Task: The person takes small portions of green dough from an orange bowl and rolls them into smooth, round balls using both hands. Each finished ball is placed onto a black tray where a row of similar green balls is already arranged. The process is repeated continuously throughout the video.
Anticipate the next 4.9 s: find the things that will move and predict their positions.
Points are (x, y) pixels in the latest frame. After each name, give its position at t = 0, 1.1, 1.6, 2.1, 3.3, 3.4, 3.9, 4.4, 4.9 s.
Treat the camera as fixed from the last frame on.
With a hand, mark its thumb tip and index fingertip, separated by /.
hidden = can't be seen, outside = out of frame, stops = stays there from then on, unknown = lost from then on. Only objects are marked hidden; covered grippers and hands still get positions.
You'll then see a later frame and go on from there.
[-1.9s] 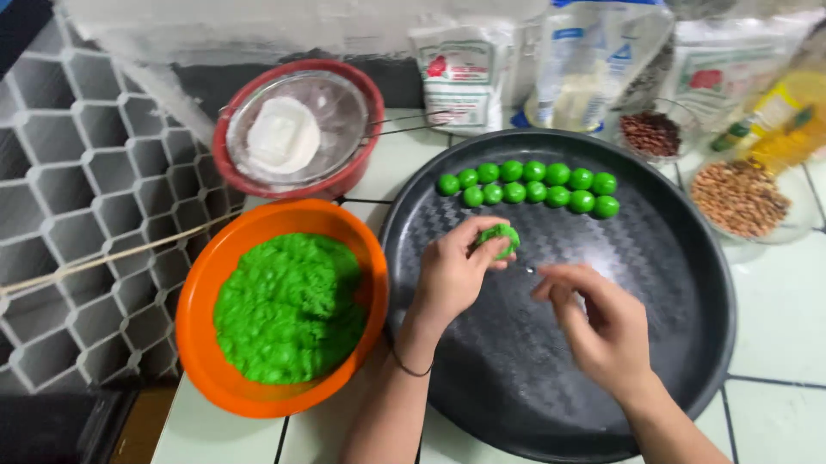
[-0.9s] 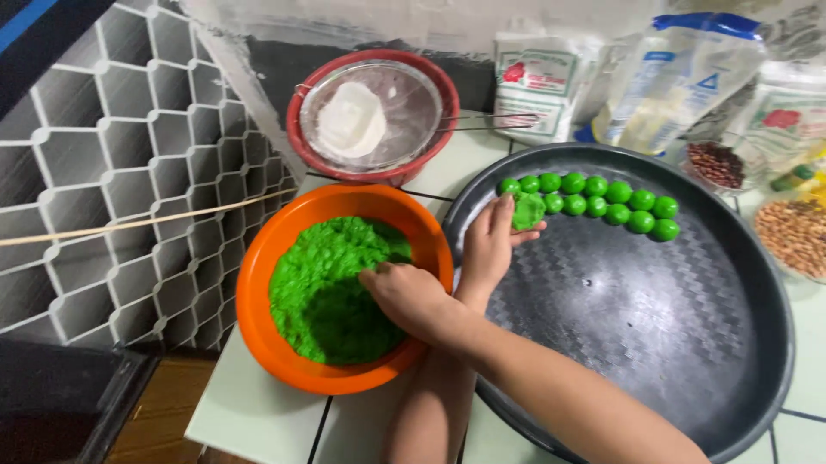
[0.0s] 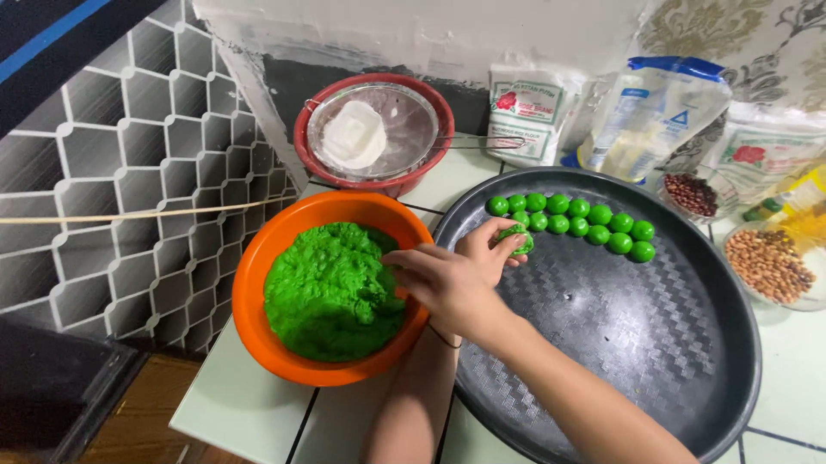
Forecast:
green dough portion: (515, 240) (592, 289) (574, 309) (580, 309) (597, 312) (598, 311) (591, 309) (586, 319) (591, 322)
left hand: (520, 236)/(519, 226) (598, 292)/(600, 283) (587, 314)/(586, 311) (585, 315)/(590, 305) (597, 309)/(588, 319) (597, 318)/(591, 317) (613, 327)/(599, 300) (598, 319)/(588, 315) (601, 302)/(587, 318)
right hand: (397, 275)/(386, 259) (611, 300)/(612, 290) (586, 319)/(586, 312) (590, 324)/(580, 307) (598, 323)/(590, 307) (602, 321)/(592, 303) (601, 323)/(591, 306) (585, 333)/(580, 311) (596, 324)/(594, 315)

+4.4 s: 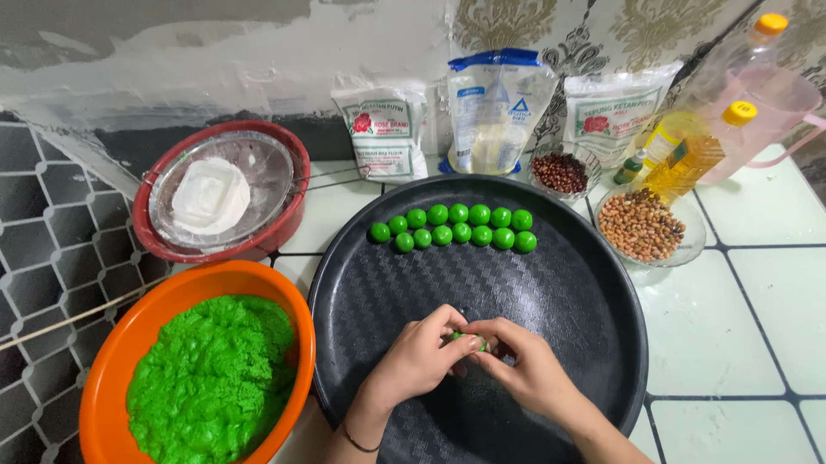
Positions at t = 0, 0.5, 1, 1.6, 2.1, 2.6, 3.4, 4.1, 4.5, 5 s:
green dough portion: (469, 342) (472, 346) (467, 336) (482, 321) (453, 326) (477, 336) (458, 335) (451, 337) (439, 323) (436, 322)
small green dough scrap: hidden hidden hidden hidden hidden hidden (487, 345) (487, 343) (479, 356) (468, 372)
left hand: (475, 342)/(468, 338) (473, 325)/(469, 341) (471, 340)/(467, 332) (467, 338)/(473, 316) (475, 333)/(466, 331) (475, 334)/(482, 341) (475, 346)/(478, 335) (472, 340)/(471, 340) (465, 325)/(453, 331) (449, 321)/(462, 307)
right hand: (474, 355)/(465, 333) (479, 345)/(475, 336) (475, 346)/(467, 327) (499, 325)/(506, 311) (475, 358)/(466, 329) (479, 347)/(477, 332) (481, 352)/(477, 339) (480, 348)/(482, 347) (484, 339)/(484, 348) (486, 345)/(473, 343)

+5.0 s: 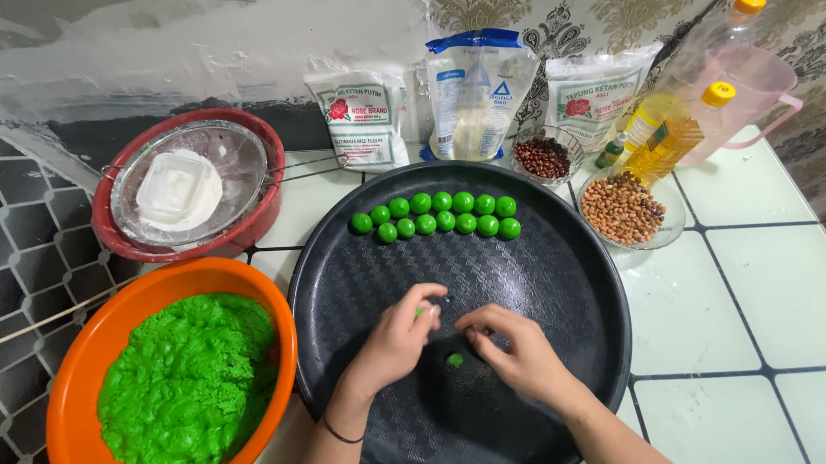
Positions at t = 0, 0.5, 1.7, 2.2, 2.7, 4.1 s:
green dough portion: (419, 312) (453, 336) (462, 322) (465, 314) (473, 304) (464, 317)
left hand: (433, 310)/(445, 295) (466, 338)/(463, 282) (467, 330)/(471, 316) (457, 317)/(458, 312) (455, 329)/(454, 279) (462, 327)/(464, 312)
right hand: (471, 333)/(457, 331) (461, 348)/(449, 324) (470, 338)/(469, 317) (484, 320)/(479, 304) (504, 298)/(497, 277) (478, 326)/(472, 309)

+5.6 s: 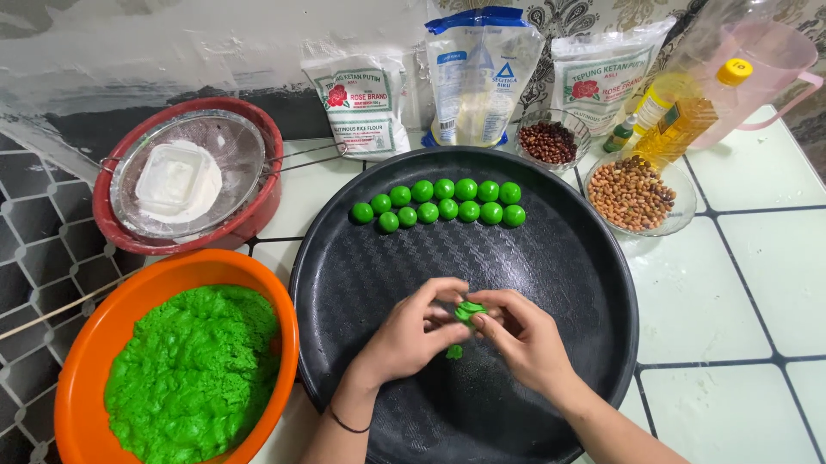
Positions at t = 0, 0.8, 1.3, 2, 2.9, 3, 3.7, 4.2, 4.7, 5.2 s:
green dough portion: (469, 312) (463, 312) (459, 313) (469, 315) (477, 295) (473, 302) (469, 310) (469, 305) (465, 306) (464, 296)
left hand: (465, 333)/(466, 289) (465, 313)/(457, 312) (459, 318)/(458, 312) (462, 314)/(463, 316) (458, 302)/(458, 297) (466, 313)/(457, 305) (471, 319)/(464, 314) (468, 319)/(459, 288) (458, 309)/(457, 300) (452, 313)/(449, 276)
right hand: (475, 319)/(469, 300) (470, 326)/(465, 309) (467, 326)/(461, 305) (466, 326)/(462, 309) (494, 302)/(499, 289) (491, 308)/(482, 293) (473, 320)/(469, 305) (477, 318)/(471, 294) (482, 313)/(478, 298) (489, 314)/(482, 277)

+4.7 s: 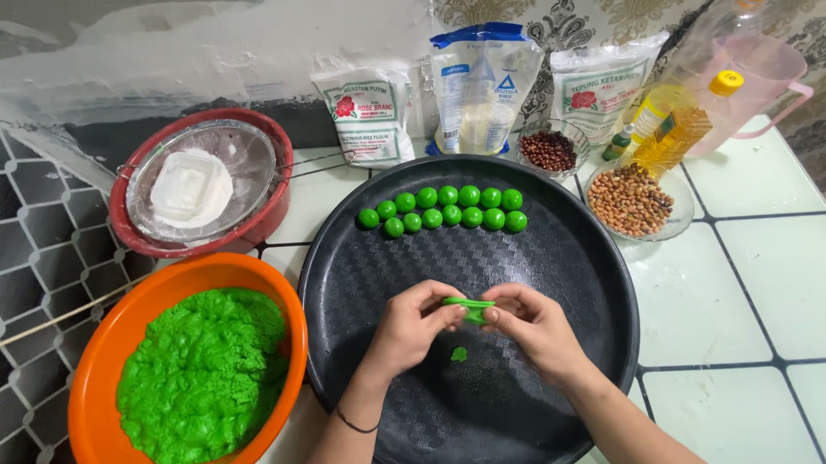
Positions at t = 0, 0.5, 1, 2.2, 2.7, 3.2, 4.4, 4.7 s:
left hand: (463, 311)/(462, 302) (458, 315)/(454, 279) (473, 328)/(460, 314) (472, 328)/(464, 322) (454, 304)/(455, 291) (466, 322)/(462, 306) (468, 318)/(465, 320) (451, 301)/(455, 289)
right hand: (486, 315)/(483, 301) (493, 316)/(487, 280) (470, 341)/(457, 312) (480, 320)/(471, 306) (496, 304)/(484, 291) (470, 334)/(464, 303) (471, 329)/(465, 311) (495, 304)/(485, 285)

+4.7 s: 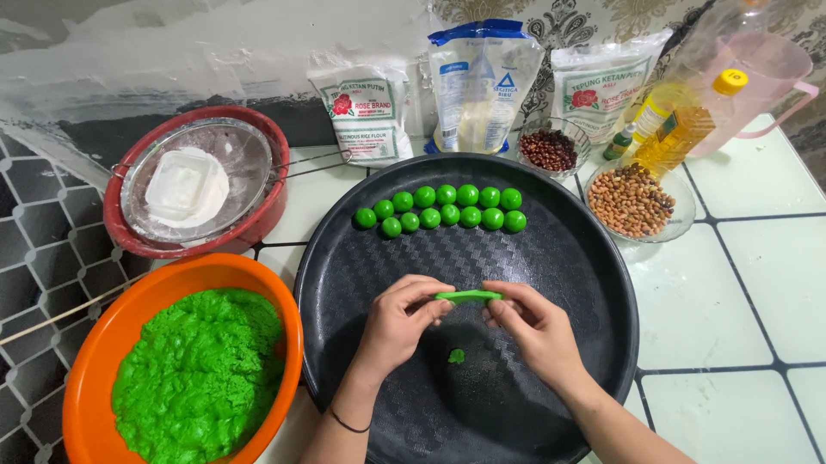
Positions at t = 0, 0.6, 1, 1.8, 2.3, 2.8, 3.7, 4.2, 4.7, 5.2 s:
green dough portion: (469, 295) (467, 310) (468, 313) (467, 317) (468, 297) (464, 318) (468, 317) (466, 326) (465, 320) (465, 296)
left hand: (449, 303)/(453, 291) (464, 321)/(463, 290) (473, 329)/(469, 301) (474, 325)/(462, 326) (449, 307)/(452, 290) (464, 329)/(465, 304) (463, 324)/(464, 319) (473, 338)/(464, 314) (466, 321)/(463, 322) (448, 306)/(445, 287)
right hand: (494, 306)/(484, 286) (477, 334)/(468, 296) (478, 330)/(474, 301) (483, 319)/(479, 314) (504, 301)/(500, 286) (468, 339)/(461, 305) (473, 330)/(466, 297) (473, 338)/(466, 323) (471, 334)/(467, 319) (492, 310)/(491, 290)

